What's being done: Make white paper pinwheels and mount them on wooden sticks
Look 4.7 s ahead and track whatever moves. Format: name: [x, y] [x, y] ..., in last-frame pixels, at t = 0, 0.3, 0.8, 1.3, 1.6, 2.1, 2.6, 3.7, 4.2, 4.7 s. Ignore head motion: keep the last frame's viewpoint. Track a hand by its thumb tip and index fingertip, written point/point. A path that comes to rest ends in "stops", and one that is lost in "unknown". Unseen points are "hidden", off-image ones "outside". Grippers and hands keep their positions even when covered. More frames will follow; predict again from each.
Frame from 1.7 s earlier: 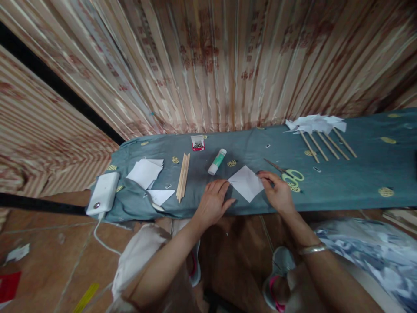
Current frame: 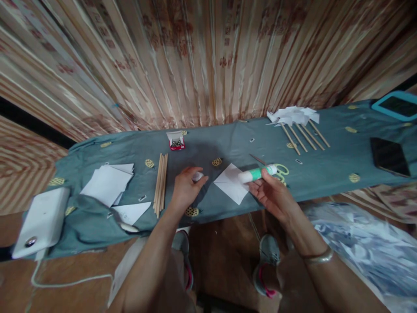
green and white glue stick: [257, 174] [262, 175] [270, 171] [251, 167] [248, 168] [245, 168] [243, 167] [238, 171] [240, 172] [242, 176]
left hand: [206, 177]/[204, 171] [204, 178]/[205, 169] [236, 200]/[240, 187] [240, 207]/[240, 190] [240, 208]/[240, 190] stops
right hand: [260, 169]/[259, 173] [262, 171]/[266, 174] [262, 171]/[260, 174] [241, 174]/[247, 174] [237, 175]/[243, 173] [234, 177]/[242, 173] [233, 177]/[240, 174] [229, 179]/[236, 176] [232, 182]/[238, 179] [234, 185]/[241, 184]

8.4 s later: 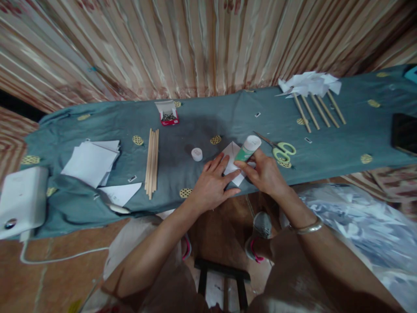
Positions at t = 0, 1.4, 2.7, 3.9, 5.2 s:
green and white glue stick: [246, 150] [248, 148] [264, 152] [253, 155] [198, 152]
white glue stick cap: [197, 154] [197, 154] [221, 158] [225, 162] [181, 161]
left hand: [240, 192]/[240, 173] [240, 192]/[239, 172] [227, 167]/[222, 155] [232, 172]/[225, 157] [230, 182]/[235, 177]
right hand: [236, 162]/[241, 155] [236, 159]/[242, 153] [263, 153]/[261, 151] [249, 160]/[249, 158] [245, 186]/[241, 172]

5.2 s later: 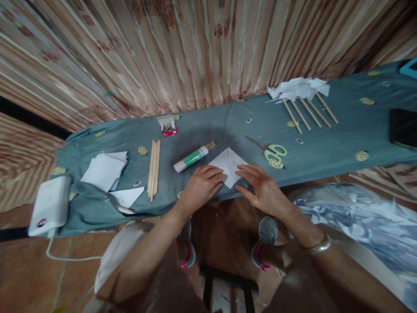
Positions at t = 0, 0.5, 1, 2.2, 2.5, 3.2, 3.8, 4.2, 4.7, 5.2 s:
white paper pinwheel square: [228, 167] [228, 166] [231, 174] [231, 175] [231, 175] [231, 175] [229, 174] [232, 174] [228, 169] [227, 171]
left hand: [224, 184]/[228, 179] [224, 180]/[225, 178] [232, 190]/[234, 189] [229, 189]/[235, 186] [229, 187]/[234, 186] [229, 187]/[235, 186] [229, 189]/[235, 185] [230, 188]/[234, 185] [225, 179]/[226, 176] [231, 187]/[231, 187]
right hand: [237, 186]/[233, 174] [233, 189]/[233, 173] [240, 188]/[238, 188] [238, 183]/[239, 185] [238, 183]/[238, 185] [240, 182]/[233, 179] [240, 184]/[228, 179] [249, 179]/[236, 169] [244, 183]/[237, 175] [245, 188]/[238, 177]

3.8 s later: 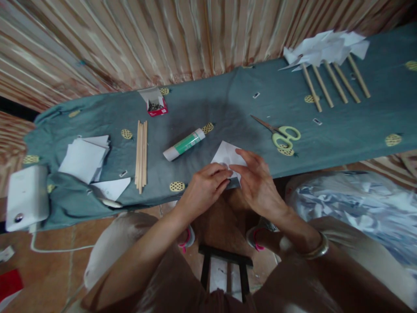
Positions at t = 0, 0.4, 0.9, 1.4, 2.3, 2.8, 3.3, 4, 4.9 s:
left hand: [228, 180]/[235, 176] [229, 179]/[234, 176] [223, 169]/[225, 165] [231, 179]/[230, 177] [230, 186]/[236, 179] [230, 184]/[235, 178] [231, 183]/[235, 178] [231, 183]/[235, 179] [230, 181]/[231, 178]
right hand: [241, 174]/[227, 168] [253, 169]/[238, 157] [246, 173]/[237, 164] [247, 180]/[239, 166] [241, 171]/[239, 174] [239, 170]/[238, 173] [238, 169]/[237, 172] [238, 171]/[230, 168] [235, 176]/[223, 168]

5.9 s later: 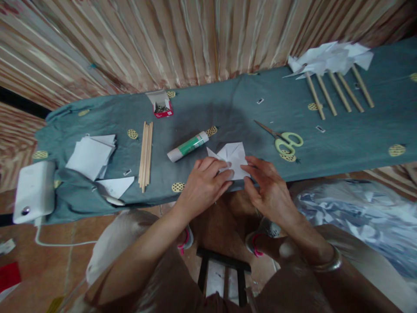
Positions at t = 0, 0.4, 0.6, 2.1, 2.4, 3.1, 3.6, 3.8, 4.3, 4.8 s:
left hand: [231, 182]/[232, 173] [231, 183]/[231, 180] [228, 182]/[228, 181] [227, 186]/[231, 182] [229, 185]/[232, 181] [229, 183]/[233, 180] [229, 182]/[234, 180] [229, 183]/[234, 180] [229, 183]/[231, 182] [229, 182]/[233, 178]
right hand: [247, 179]/[240, 169] [243, 185]/[237, 173] [243, 185]/[240, 172] [236, 173]/[236, 174] [236, 173]/[236, 174] [236, 172]/[235, 173] [239, 171]/[234, 170] [242, 172]/[231, 168] [234, 177]/[224, 170] [250, 168]/[238, 155]

